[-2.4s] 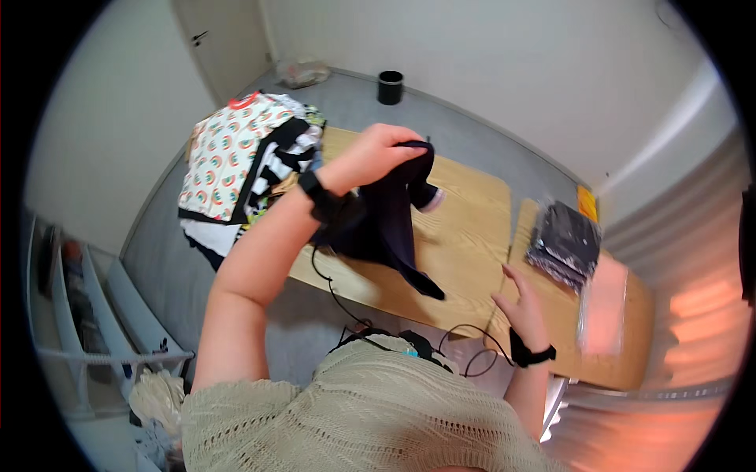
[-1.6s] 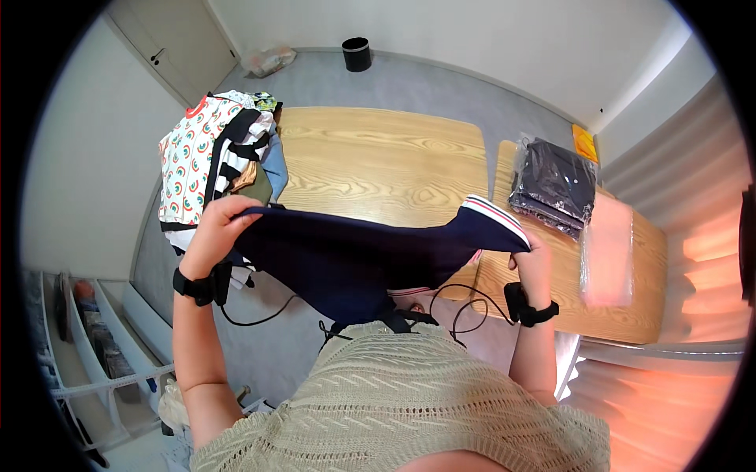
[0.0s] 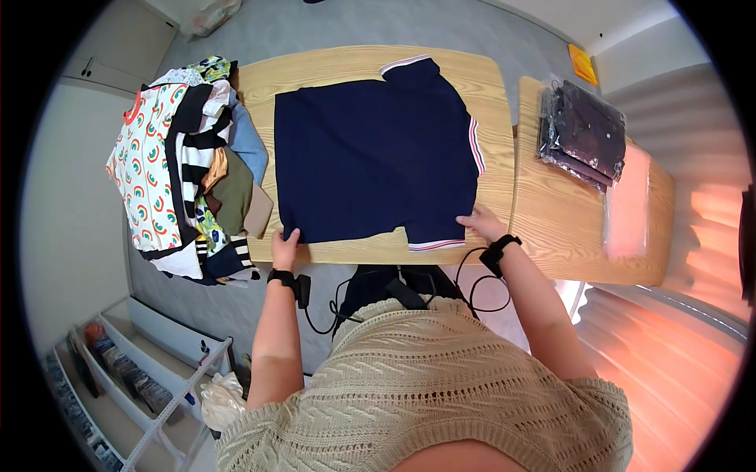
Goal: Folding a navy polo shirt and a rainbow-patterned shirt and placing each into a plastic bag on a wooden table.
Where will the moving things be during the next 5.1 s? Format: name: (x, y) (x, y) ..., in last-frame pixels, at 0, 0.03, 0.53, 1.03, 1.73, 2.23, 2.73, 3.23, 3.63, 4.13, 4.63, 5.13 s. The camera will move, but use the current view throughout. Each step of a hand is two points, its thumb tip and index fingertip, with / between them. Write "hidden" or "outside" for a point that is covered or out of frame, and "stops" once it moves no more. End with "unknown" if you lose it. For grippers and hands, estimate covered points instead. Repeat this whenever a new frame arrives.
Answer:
navy polo shirt: (373, 159) (376, 159) (379, 165) (374, 140) (381, 160) (386, 163) stops
left hand: (295, 227)/(290, 229) (294, 226)/(292, 229) (296, 248)/(287, 233) (270, 194)/(270, 187) (310, 243)/(313, 212) (414, 210)/(427, 195) (408, 151)/(403, 148) (418, 161)/(423, 146) (440, 158)/(444, 153) (403, 208)/(410, 206) (402, 204)/(407, 202) (411, 212)/(419, 182)
right hand: (461, 215)/(465, 214) (458, 217)/(462, 215) (460, 238)/(465, 240) (485, 147)/(477, 145) (480, 203)/(485, 207) (476, 219)/(479, 207) (470, 216)/(475, 212) (474, 216)/(482, 216) stops

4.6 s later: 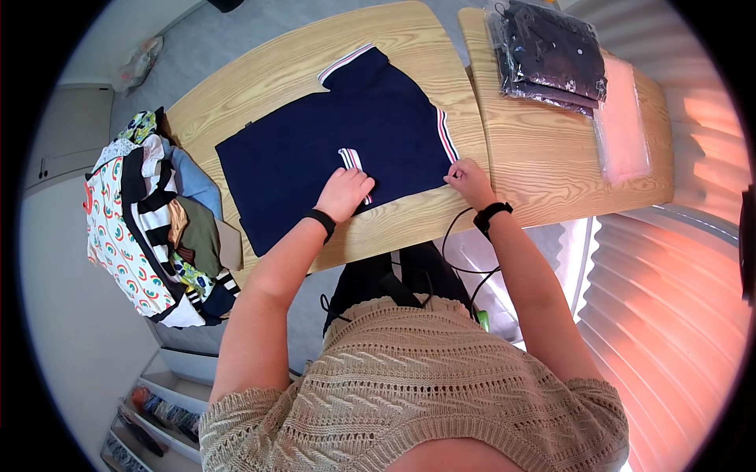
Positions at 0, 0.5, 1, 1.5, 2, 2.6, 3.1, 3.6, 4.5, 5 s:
navy polo shirt: (337, 149) (334, 151) (327, 153) (327, 158) (329, 176) (330, 176) (336, 174) stops
left hand: (363, 191)/(368, 186) (374, 196)/(373, 162) (225, 156)/(219, 143) (239, 150)/(233, 140) (237, 202)/(240, 196) (378, 165)/(385, 136) (396, 167)/(394, 167) (363, 149)/(355, 164) (380, 170)/(369, 138) (265, 203)/(250, 195)
right hand: (445, 180)/(452, 175) (447, 175)/(455, 174) (405, 67)/(403, 67) (379, 67)/(386, 69) (427, 133)/(431, 131) (415, 149)/(403, 143) (435, 113)/(427, 106) (433, 112)/(432, 109) (380, 151)/(378, 124) (445, 144)/(467, 134)

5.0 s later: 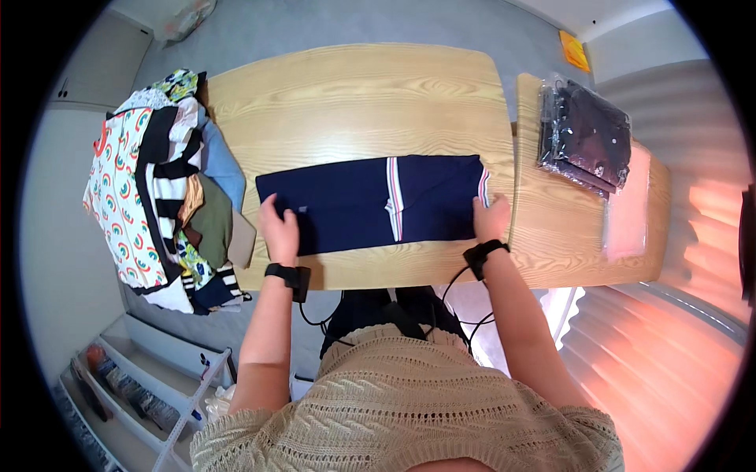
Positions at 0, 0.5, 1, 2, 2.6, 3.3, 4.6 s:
navy polo shirt: (374, 202) (385, 201) (385, 200) (408, 187) (415, 190) (416, 198) (435, 182)
left hand: (292, 207)/(279, 194) (291, 209)/(273, 215) (284, 208)/(286, 219) (436, 181)/(426, 165) (450, 196)/(439, 176) (388, 228)/(392, 196) (427, 206)/(407, 170)
right hand: (476, 198)/(497, 193) (485, 194)/(496, 192) (399, 207)/(404, 177) (459, 200)/(451, 202) (460, 198)/(450, 197) (464, 210)/(471, 220) (608, 238)/(605, 237)

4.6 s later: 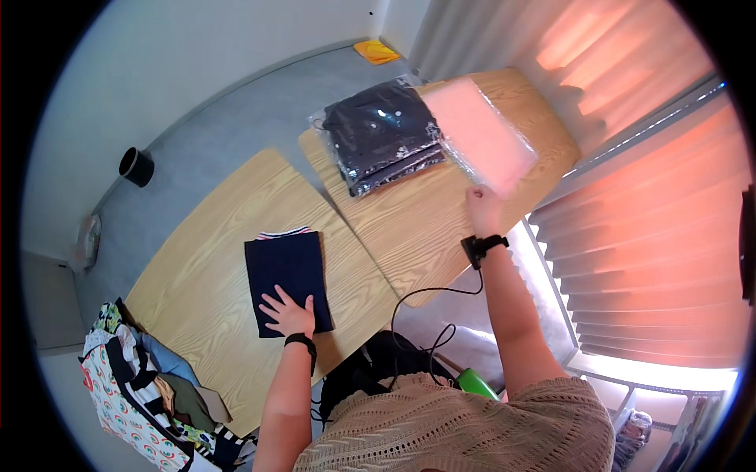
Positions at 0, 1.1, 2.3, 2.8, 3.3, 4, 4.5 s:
navy polo shirt: (287, 283) (287, 283) (287, 283) (304, 273) (301, 280) (331, 292) (327, 296)
clear plastic bag: (478, 136) (477, 137) (280, 314) (235, 315) (210, 322) (214, 332) (214, 332)
right hand: (469, 190)/(468, 190) (491, 174)/(493, 177) (261, 373)/(263, 371) (332, 266)/(336, 266) (318, 276)/(316, 271) (327, 273)/(326, 275) (376, 252)/(373, 253)

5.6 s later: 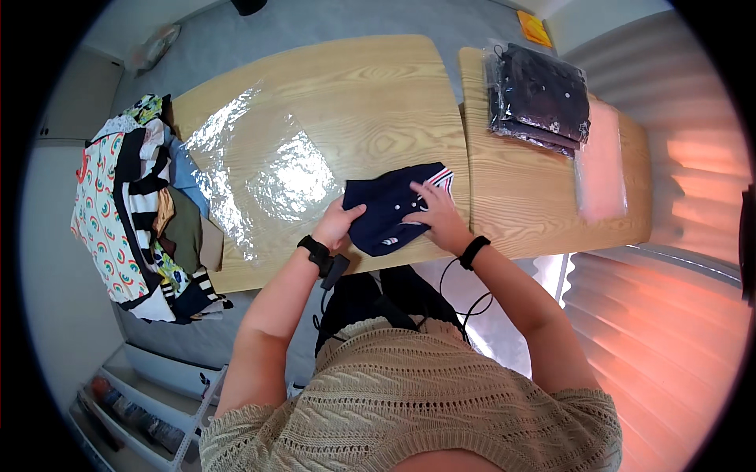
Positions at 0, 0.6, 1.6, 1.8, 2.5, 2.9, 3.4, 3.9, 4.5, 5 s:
navy polo shirt: (396, 209) (377, 219) (388, 199) (386, 201) (381, 207) (428, 178) (480, 169) (459, 172) (454, 173) (433, 183)
clear plastic bag: (260, 170) (260, 170) (262, 166) (261, 164) (256, 159) (283, 152) (257, 113) (276, 155) (303, 166) (290, 149)
left hand: (365, 207)/(370, 198) (314, 249)/(310, 218) (282, 245)/(278, 221) (283, 243)/(277, 219) (282, 240)/(268, 216) (283, 190)/(283, 166) (201, 186)/(197, 169) (272, 226)/(271, 218) (305, 240)/(302, 213) (339, 233)/(333, 209)
right hand: (426, 229)/(408, 221) (414, 224)/(402, 218) (413, 222)/(409, 210) (413, 224)/(408, 212) (408, 228)/(401, 218) (442, 211)/(436, 196) (477, 198)/(479, 188) (460, 202)/(460, 189) (458, 202)/(455, 188) (443, 218)/(440, 203)

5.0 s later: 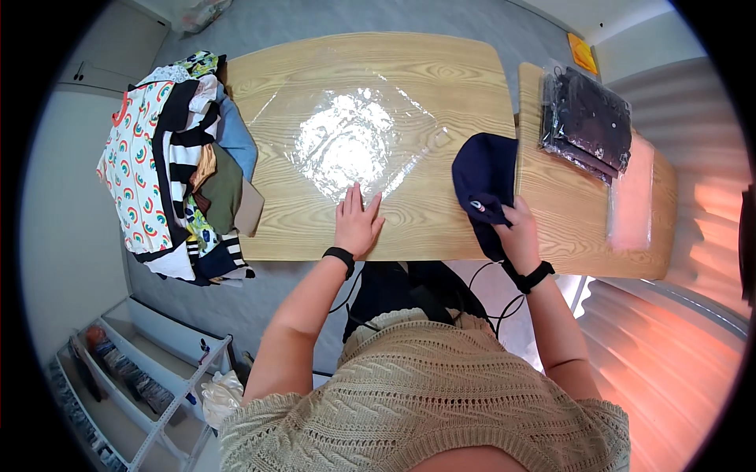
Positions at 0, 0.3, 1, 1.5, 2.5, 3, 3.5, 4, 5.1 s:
navy polo shirt: (484, 185) (452, 196) (437, 194) (426, 195) (409, 184) (404, 160) (400, 149) (377, 142) (344, 133)
clear plastic bag: (348, 127) (348, 127) (349, 122) (367, 126) (373, 130) (380, 132) (384, 137) (376, 147) (359, 165)
left hand: (382, 219)/(381, 194) (379, 209)/(374, 187) (368, 204)/(366, 176) (376, 210)/(381, 175) (367, 227)/(371, 202) (381, 233)/(377, 201) (388, 234)/(387, 203) (387, 253)/(390, 221) (345, 276)/(361, 252)
right hand: (491, 219)/(490, 205) (469, 227)/(467, 212) (460, 226)/(458, 214) (438, 219)/(447, 216) (427, 185)/(430, 179) (429, 158)/(418, 156) (425, 161)/(410, 160) (375, 187)/(369, 189) (390, 219)/(380, 207)

